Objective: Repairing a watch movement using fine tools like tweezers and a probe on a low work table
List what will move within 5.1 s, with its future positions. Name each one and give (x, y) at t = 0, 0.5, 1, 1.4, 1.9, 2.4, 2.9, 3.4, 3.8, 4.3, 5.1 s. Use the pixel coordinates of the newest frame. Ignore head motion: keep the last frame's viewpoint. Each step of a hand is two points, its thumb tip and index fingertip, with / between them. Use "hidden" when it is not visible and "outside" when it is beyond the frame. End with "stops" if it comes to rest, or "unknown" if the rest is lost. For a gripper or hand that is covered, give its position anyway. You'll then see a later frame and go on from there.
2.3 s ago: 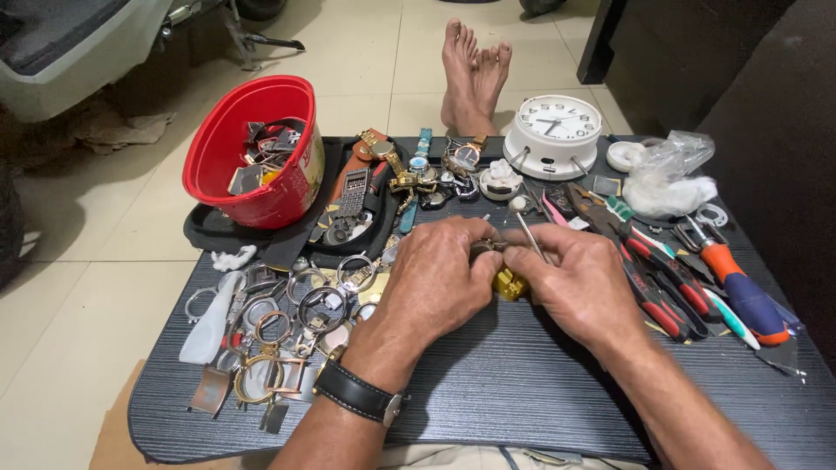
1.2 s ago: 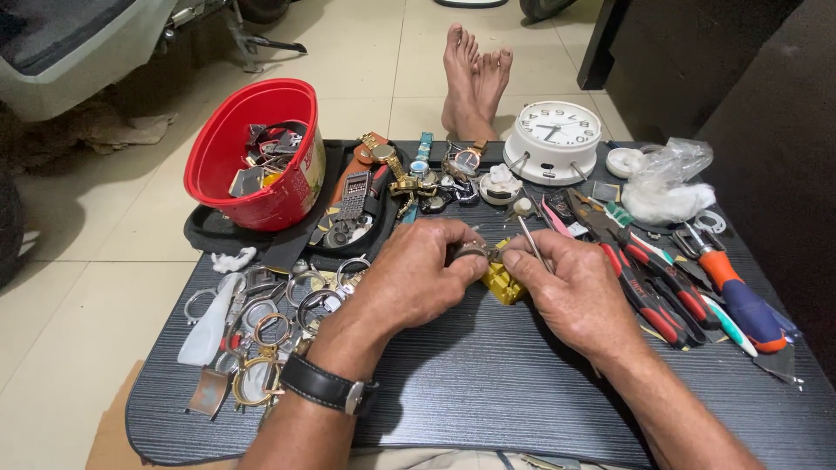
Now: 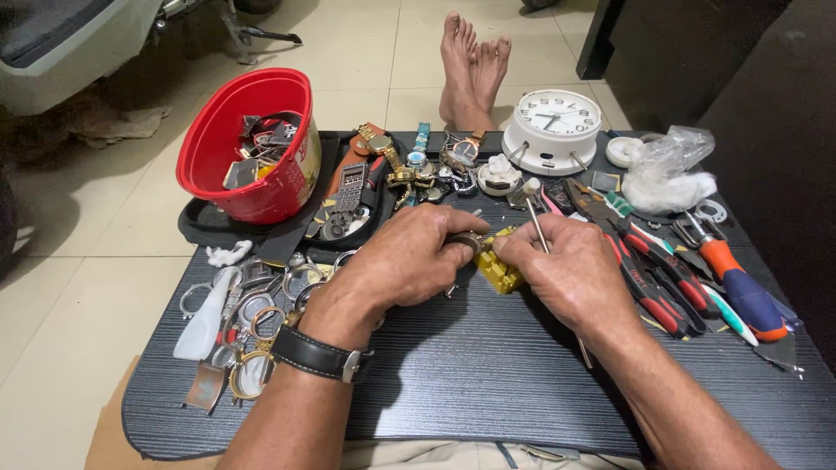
left hand: (463, 251)/(489, 235) (453, 256)/(479, 235) (433, 235)/(466, 186) (456, 185)/(464, 172) (453, 189)/(432, 154) (508, 201)/(469, 201) (465, 203)/(466, 234) (472, 205)/(468, 235) (487, 217)/(478, 232) (472, 207)/(466, 237) (471, 207)/(465, 233)

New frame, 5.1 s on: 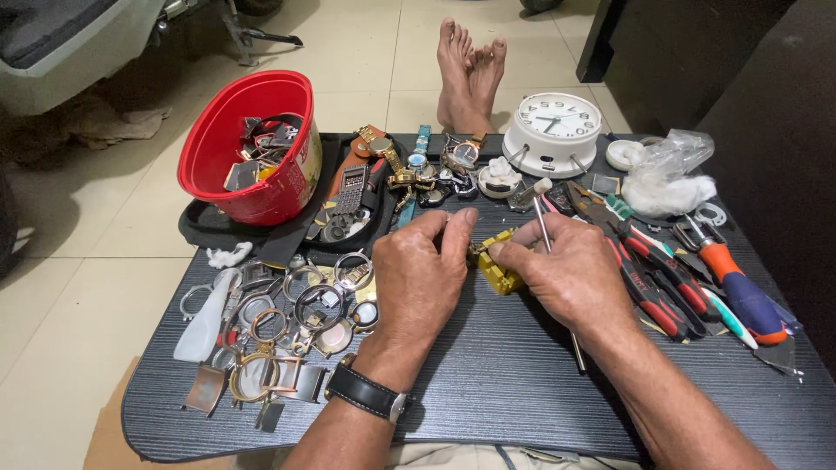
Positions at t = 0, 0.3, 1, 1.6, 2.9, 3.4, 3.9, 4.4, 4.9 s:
yellow plastic watch band holder block: (499, 265) (499, 266) (500, 267) (500, 264) (515, 264) (509, 264) (507, 264) (508, 263) (519, 274)
metal wristwatch with link band: (473, 251) (473, 252) hidden hidden hidden (460, 239) (455, 234) (458, 238) hidden
thin steel pin punch: hidden hidden (464, 220) (460, 217) (481, 222) (424, 201) hidden hidden hidden
left hand: (472, 213)/(465, 238) (471, 214)/(467, 242) (484, 214)/(477, 234) (482, 217)/(467, 250) (490, 235)/(489, 255) (434, 203)/(448, 211) (462, 243)/(452, 227) (469, 247)/(459, 238) (491, 227)/(483, 232)
right hand: (499, 259)/(514, 251) (498, 259)/(513, 251) (499, 259)/(514, 253) (502, 258)/(514, 254) (537, 226)/(531, 231) (518, 246)/(528, 242) (517, 259)/(534, 246) (517, 255)/(530, 246) (515, 255)/(519, 247)

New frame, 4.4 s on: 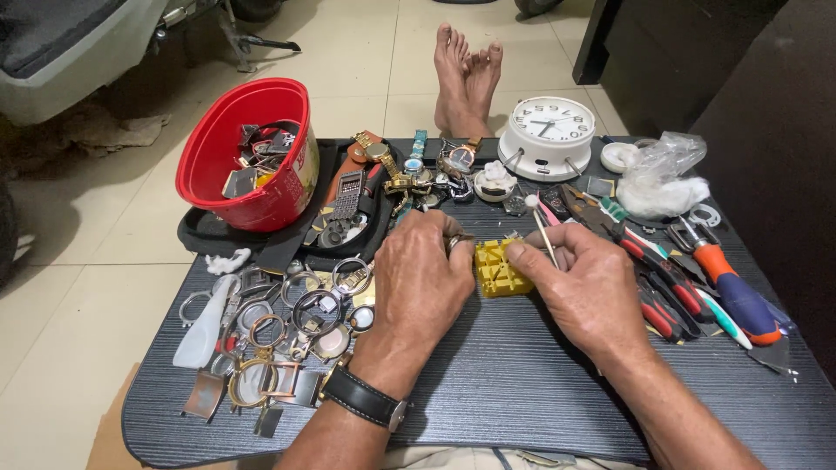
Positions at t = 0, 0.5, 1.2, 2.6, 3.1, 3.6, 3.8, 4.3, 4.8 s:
small watchmaker's hammer: (554, 260) (548, 261) (550, 256) (562, 276) (572, 255) (545, 266) stops
metal wristwatch with link band: (455, 242) hidden hidden (477, 235) (479, 254) (470, 249) (467, 256) (469, 276) (475, 282)
thin steel pin punch: hidden hidden (452, 200) hidden (474, 221) (464, 217) (465, 223) hidden hidden
left hand: (465, 251)/(456, 242) (486, 231)/(478, 235) (476, 238)/(477, 236) (485, 237)/(487, 230) (488, 265)/(494, 253) (475, 259)/(483, 250) (477, 266)/(482, 259) (474, 282)/(474, 279) (480, 290)/(478, 280)
right hand: (513, 258)/(526, 249) (511, 258)/(515, 250) (518, 259)/(519, 247) (536, 277)/(548, 256) (538, 253)/(545, 238) (512, 271)/(513, 257) (513, 269)/(510, 256) (514, 272)/(512, 270) (504, 269)/(510, 274)

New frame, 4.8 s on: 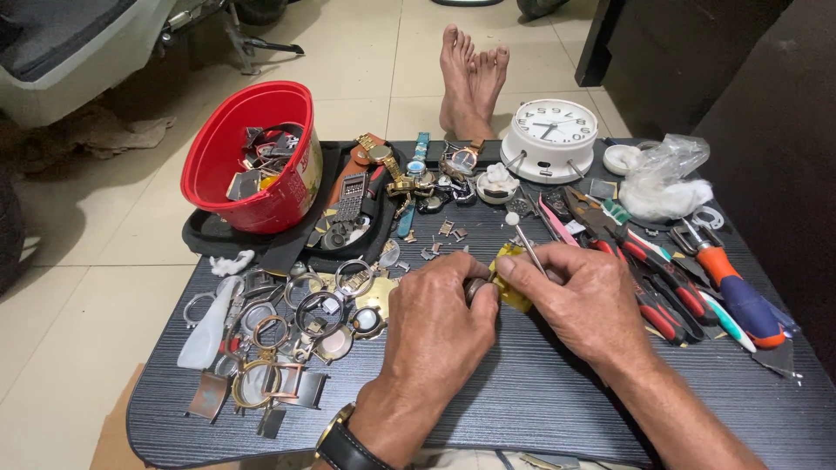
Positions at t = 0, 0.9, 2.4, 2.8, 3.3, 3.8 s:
metal wristwatch with link band: (477, 285) hidden (456, 280) (468, 283) (464, 263) (496, 264)
left hand: (482, 292)/(480, 282) (476, 269)/(474, 255) (472, 271)/(465, 234) (480, 288)/(465, 239) (480, 260)/(470, 229) (488, 258)/(477, 236)
right hand: (506, 271)/(512, 277) (501, 270)/(515, 272) (496, 272)/(517, 274) (497, 273)/(516, 275) (516, 266)/(521, 268) (511, 272)/(510, 250)

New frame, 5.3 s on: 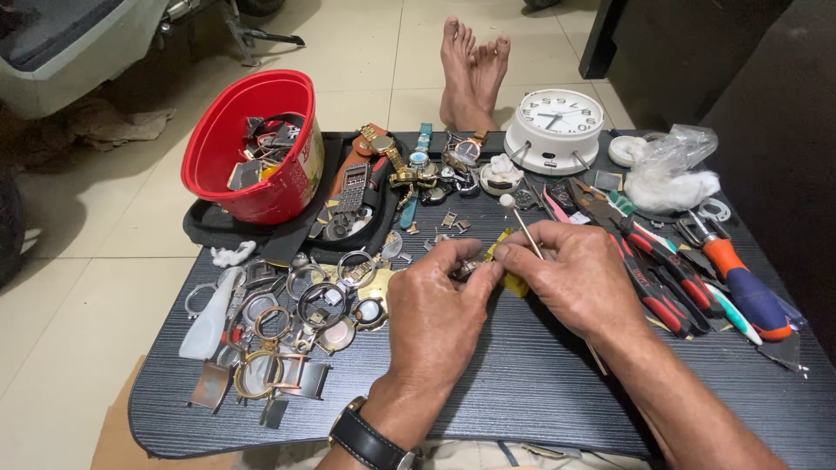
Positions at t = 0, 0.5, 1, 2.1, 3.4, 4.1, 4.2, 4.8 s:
metal wristwatch with link band: (470, 268) (469, 264) (470, 261) (479, 262) (485, 260) stops
left hand: (495, 271)/(480, 251) (492, 267)/(479, 247) (489, 264)/(474, 239) (463, 221)/(460, 213) (481, 233)/(472, 226) stops
right hand: (508, 258)/(508, 256) (508, 250)/(516, 252) (500, 251)/(528, 225) (502, 253)/(516, 242) stops

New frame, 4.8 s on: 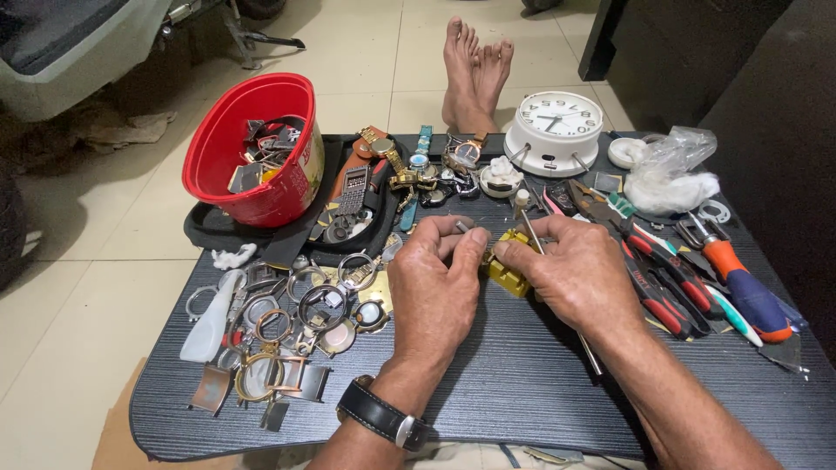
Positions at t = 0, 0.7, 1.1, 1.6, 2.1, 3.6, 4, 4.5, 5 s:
small watchmaker's hammer: (542, 255) (543, 254) (543, 255) (554, 255) (575, 250) (567, 255) (566, 267) (530, 274) (533, 273)
thin steel pin punch: (465, 228) (472, 229) (476, 227) (497, 228) (505, 228) (504, 238) (479, 224) (454, 221) (462, 221)
left hand: (479, 234)/(472, 227) (483, 235)/(478, 229) (490, 236)/(489, 236) (500, 240)/(503, 235) (503, 249)/(504, 239) (502, 256)/(504, 248) (487, 242)/(488, 237) (473, 228)/(481, 229) (478, 231)/(491, 235)
right hand: (504, 253)/(518, 242) (504, 256)/(519, 245) (503, 255)/(519, 241) (541, 241)/(524, 235) (557, 235)/(551, 220) (536, 242)/(554, 229) (530, 255)/(553, 251) (499, 256)/(489, 270) (500, 246)/(492, 258)

